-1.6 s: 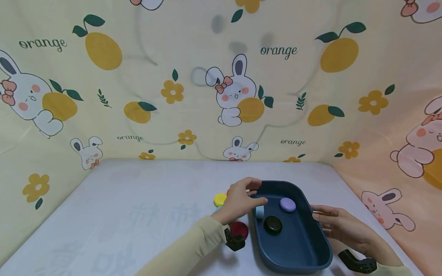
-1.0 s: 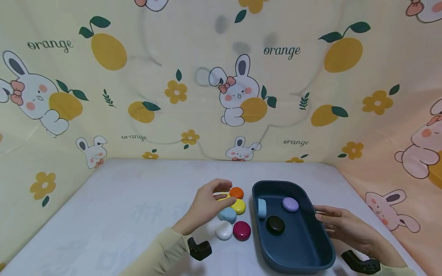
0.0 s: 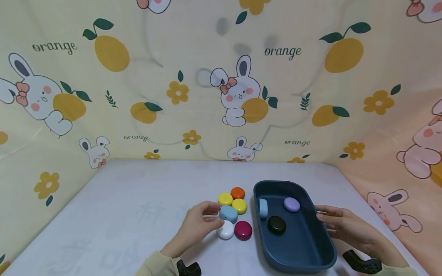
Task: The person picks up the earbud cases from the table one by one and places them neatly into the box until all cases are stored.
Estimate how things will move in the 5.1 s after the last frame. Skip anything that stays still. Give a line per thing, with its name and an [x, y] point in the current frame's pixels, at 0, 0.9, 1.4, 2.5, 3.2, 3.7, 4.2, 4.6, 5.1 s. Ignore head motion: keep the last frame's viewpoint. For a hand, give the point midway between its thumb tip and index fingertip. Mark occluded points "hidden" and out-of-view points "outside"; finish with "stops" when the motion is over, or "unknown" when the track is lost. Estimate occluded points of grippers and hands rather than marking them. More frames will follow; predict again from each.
left hand: [227, 213] [227, 218] [227, 219] [229, 222] [230, 226] stops

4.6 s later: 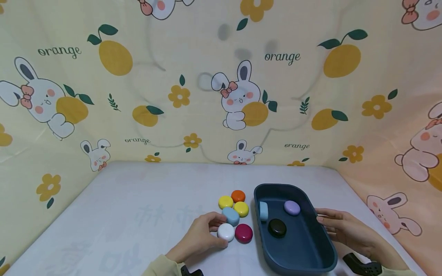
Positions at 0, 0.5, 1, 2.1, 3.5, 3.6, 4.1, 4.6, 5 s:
white earbud case: [226, 232] [226, 232] [226, 231] [226, 226] [266, 197] [271, 197] [276, 199] stops
left hand: [232, 231] [233, 230] [234, 230] [232, 225] [272, 196] [276, 196] [282, 199] [278, 197] [254, 190]

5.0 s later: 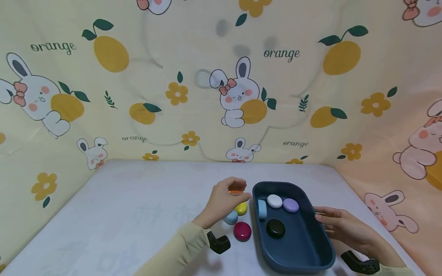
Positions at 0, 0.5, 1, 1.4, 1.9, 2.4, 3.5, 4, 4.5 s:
left hand: [253, 189] [234, 196] [228, 202] [227, 205] [229, 208] [230, 212] [232, 216] stops

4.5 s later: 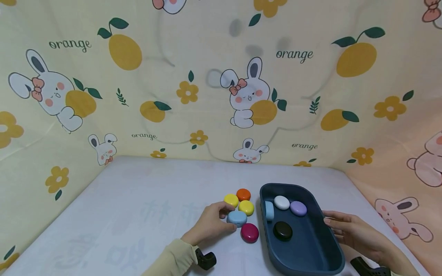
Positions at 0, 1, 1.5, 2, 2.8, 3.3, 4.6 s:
light blue oval earbud case: [237, 219] [237, 216] [237, 213] [238, 206] [275, 197] [284, 201] [283, 214]
left hand: [240, 219] [241, 215] [240, 213] [242, 205] [278, 196] [288, 200] [247, 196]

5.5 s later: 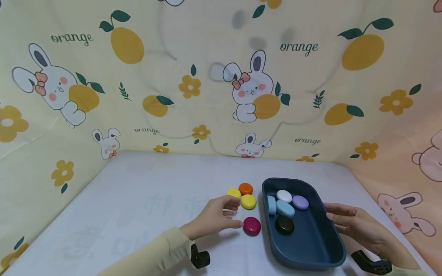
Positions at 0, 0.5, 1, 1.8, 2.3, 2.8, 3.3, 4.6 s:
magenta earbud case: [251, 226] [251, 226] [251, 226] [251, 226] [252, 226] [251, 225] [249, 217] [265, 201]
left hand: [247, 211] [251, 216] [255, 217] [258, 221] [259, 223] [257, 222] [256, 215] [271, 199]

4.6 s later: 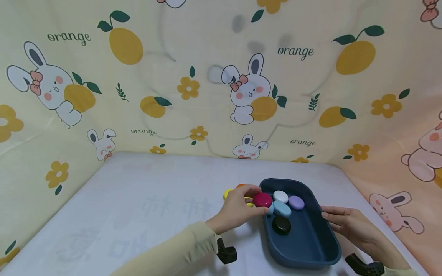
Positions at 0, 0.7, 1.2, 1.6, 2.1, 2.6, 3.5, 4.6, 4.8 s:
magenta earbud case: [262, 201] [279, 203] [287, 209] [291, 211] [299, 232] stops
left hand: [269, 199] [287, 202] [294, 207] [297, 208] [276, 191] [221, 183] [231, 188] [233, 190] [234, 191]

